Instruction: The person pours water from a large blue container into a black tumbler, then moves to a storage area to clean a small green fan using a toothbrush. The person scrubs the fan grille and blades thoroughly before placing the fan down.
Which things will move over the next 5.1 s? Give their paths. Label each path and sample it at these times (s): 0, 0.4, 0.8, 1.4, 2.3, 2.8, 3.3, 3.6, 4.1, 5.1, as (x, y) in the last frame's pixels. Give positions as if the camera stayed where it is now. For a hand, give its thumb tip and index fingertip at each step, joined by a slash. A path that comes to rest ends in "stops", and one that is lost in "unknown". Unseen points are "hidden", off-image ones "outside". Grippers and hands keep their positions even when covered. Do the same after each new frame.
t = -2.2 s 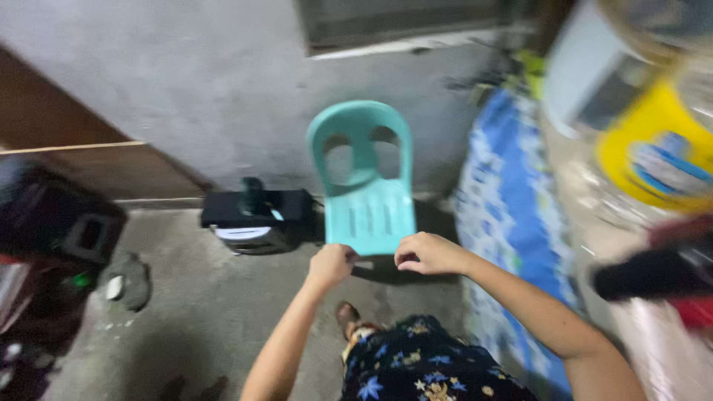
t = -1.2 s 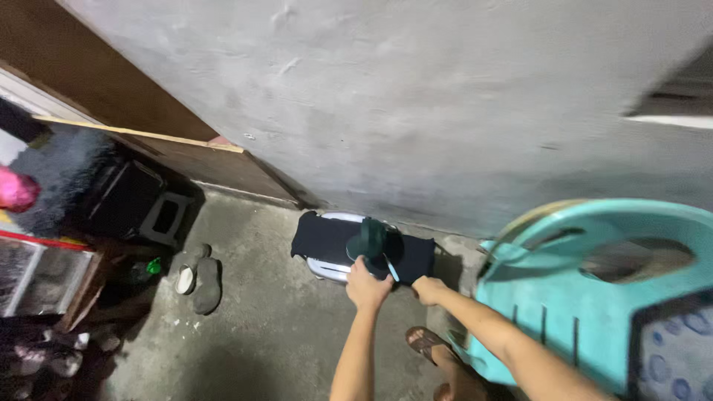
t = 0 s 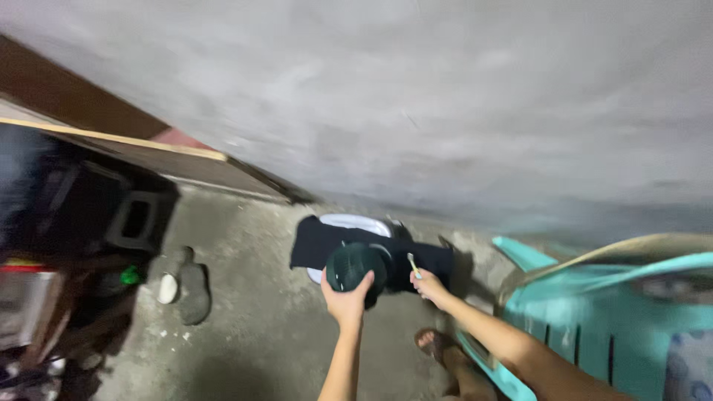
small green fan: (355, 268) (342, 324) outside outside outside outside outside outside outside outside
yellow and blue toothbrush: (414, 268) (400, 268) (492, 322) outside hidden outside (160, 229) (64, 209) outside outside
black tumbler with handle lid: hidden hidden hidden hidden hidden outside (145, 393) (73, 315) outside outside
left hand: (371, 275)/(329, 266) (343, 338)/(301, 311) outside/(377, 352) outside outside outside outside outside outside outside
right hand: (405, 274)/(406, 277) (389, 277)/(385, 268) (462, 334)/(441, 324) outside unknown

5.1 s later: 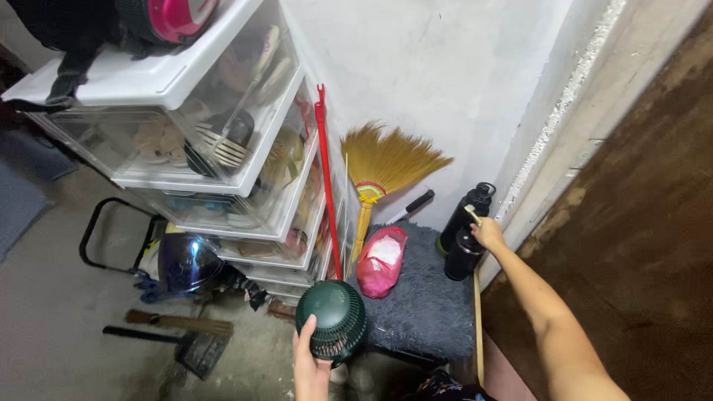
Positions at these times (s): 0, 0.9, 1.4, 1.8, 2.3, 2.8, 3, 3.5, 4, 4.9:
small green fan: (331, 320) (305, 361) outside outside outside outside outside outside outside outside
yellow and blue toothbrush: (475, 216) (388, 252) outside outside outside outside outside outside outside outside
black tumbler with handle lid: (465, 254) (458, 289) stops
left hand: (311, 320)/(311, 308) (295, 391)/(280, 364) outside outside outside outside outside outside unknown
right hand: (466, 217)/(469, 218) (386, 266)/(379, 245) outside/(263, 400) outside outside outside outside outside/(251, 398) outside/(256, 391) (227, 387)/(260, 383)

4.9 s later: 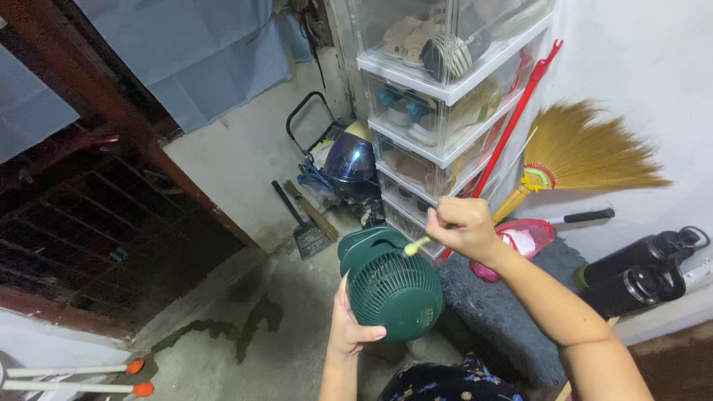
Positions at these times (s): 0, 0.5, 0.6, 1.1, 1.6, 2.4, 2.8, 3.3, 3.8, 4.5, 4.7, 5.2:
small green fan: (393, 291) (389, 290) (389, 289) (379, 282) (371, 273) (374, 264) (374, 264) (378, 261) (376, 258) (374, 255) (374, 253) (369, 257)
yellow and blue toothbrush: (423, 242) (424, 235) (430, 250) (431, 239) (431, 235) (424, 250) (432, 259) (422, 260) (415, 259) (408, 271) (403, 268) (397, 270)
left hand: (384, 330)/(368, 262) (371, 324)/(362, 260) (370, 323)/(361, 259) (354, 312)/(351, 262) (341, 300)/(354, 270) (336, 288)/(357, 265) (337, 281)/(359, 257) (335, 273)/(364, 252) (339, 272)/(367, 251) (343, 269)/(369, 247) (333, 266)/(366, 244) (333, 270)/(364, 247)
right hand: (428, 217)/(449, 229) (431, 215)/(449, 226) (429, 219)/(449, 229) (434, 215)/(451, 229) (439, 215)/(455, 229) (433, 224)/(453, 239) (434, 231)/(458, 245) (428, 234)/(453, 250) (424, 233)/(447, 251) (411, 242)/(435, 261) (408, 246)/(431, 264) (407, 243)/(429, 269)

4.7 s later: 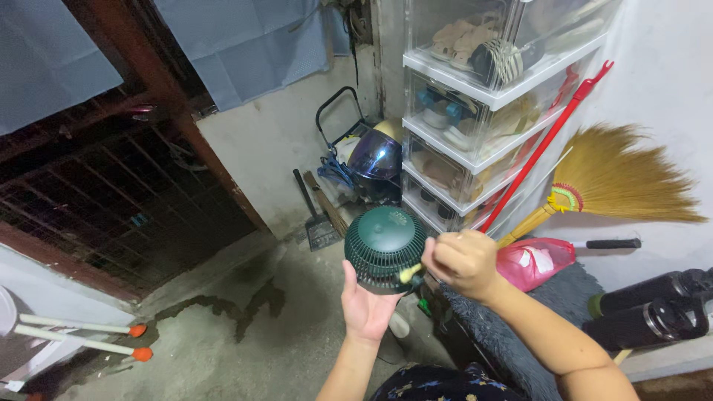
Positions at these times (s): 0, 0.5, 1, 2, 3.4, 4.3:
small green fan: (385, 250) (380, 253) (381, 255) (394, 271) (397, 255) (377, 255)
yellow and blue toothbrush: (418, 267) (412, 269) (403, 275) (374, 251) (399, 287) (426, 264)
left hand: (344, 261)/(378, 240) (343, 264)/(375, 242) (345, 266)/(375, 243) (357, 273)/(382, 249) (363, 269)/(384, 248) (336, 271)/(362, 246)
right hand: (423, 245)/(447, 264) (423, 242)/(445, 270) (416, 246)/(434, 273) (384, 238)/(396, 236) (413, 273)/(418, 271) (438, 240)/(459, 262)

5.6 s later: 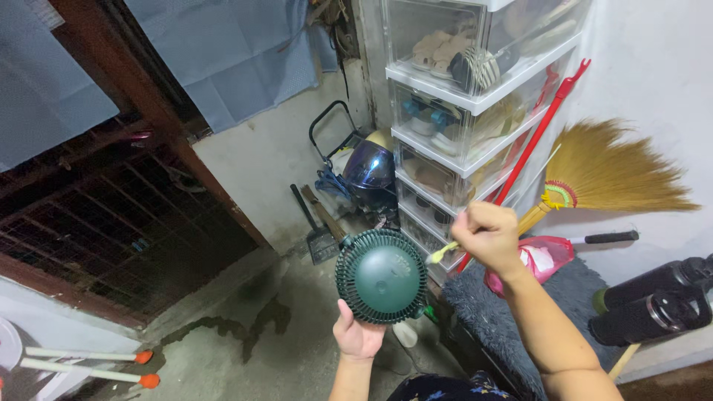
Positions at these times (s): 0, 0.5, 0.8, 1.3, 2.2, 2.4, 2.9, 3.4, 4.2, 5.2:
small green fan: (381, 276) (384, 278) (387, 279) (388, 279) (393, 284) (393, 284) (391, 283) (400, 288) (395, 284) (390, 275)
yellow and blue toothbrush: (448, 247) (445, 236) (434, 230) (421, 238) (381, 249) (384, 267) (385, 280) (377, 261) (407, 233) (419, 225)
left hand: (341, 300)/(367, 276) (346, 302)/(365, 276) (350, 307)/(366, 278) (357, 308)/(365, 278) (364, 307)/(371, 275) (366, 305)/(372, 274) (365, 301)/(370, 270) (376, 308)/(379, 273) (366, 306)/(370, 274) (360, 298)/(368, 269)
right hand: (453, 217)/(472, 232) (450, 203)/(467, 221) (443, 197)/(464, 212) (424, 199)/(446, 212) (382, 222)/(403, 224) (375, 242)/(397, 238) (368, 255)/(392, 251) (364, 240)/(379, 231) (405, 198)/(428, 208) (423, 200)/(439, 215)

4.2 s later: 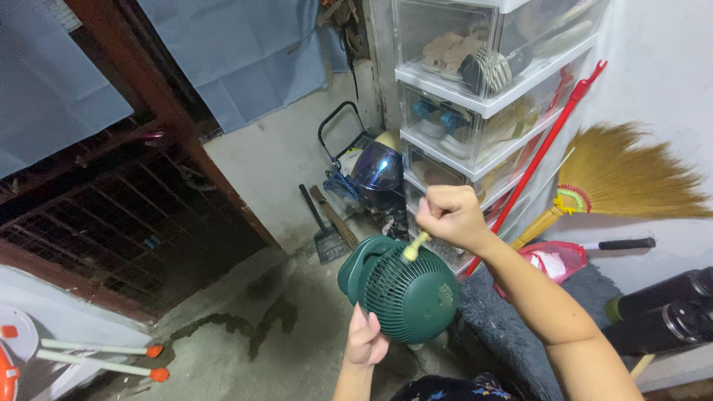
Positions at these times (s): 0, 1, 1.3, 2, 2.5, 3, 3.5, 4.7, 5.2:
small green fan: (403, 292) (399, 283) (402, 282) (394, 277) (387, 274) (394, 274) (403, 274) (409, 249) (420, 244)
yellow and blue toothbrush: (419, 242) (430, 232) (428, 224) (453, 238) (446, 236) (430, 244) (415, 260) (466, 232) (482, 223)
left hand: (374, 313)/(379, 280) (368, 305)/(376, 275) (364, 302)/(375, 274) (353, 291)/(370, 269) (346, 289)/(367, 266) (361, 290)/(374, 266) (378, 289)/(385, 264) (392, 285)/(376, 244) (399, 272)/(362, 246)
right hand: (418, 206)/(442, 217) (435, 207)/(451, 223) (442, 201)/(456, 217) (460, 207)/(475, 225) (463, 210)/(475, 230) (438, 218)/(460, 236) (423, 230)/(448, 249) (454, 254)/(432, 230) (470, 243)/(448, 215)

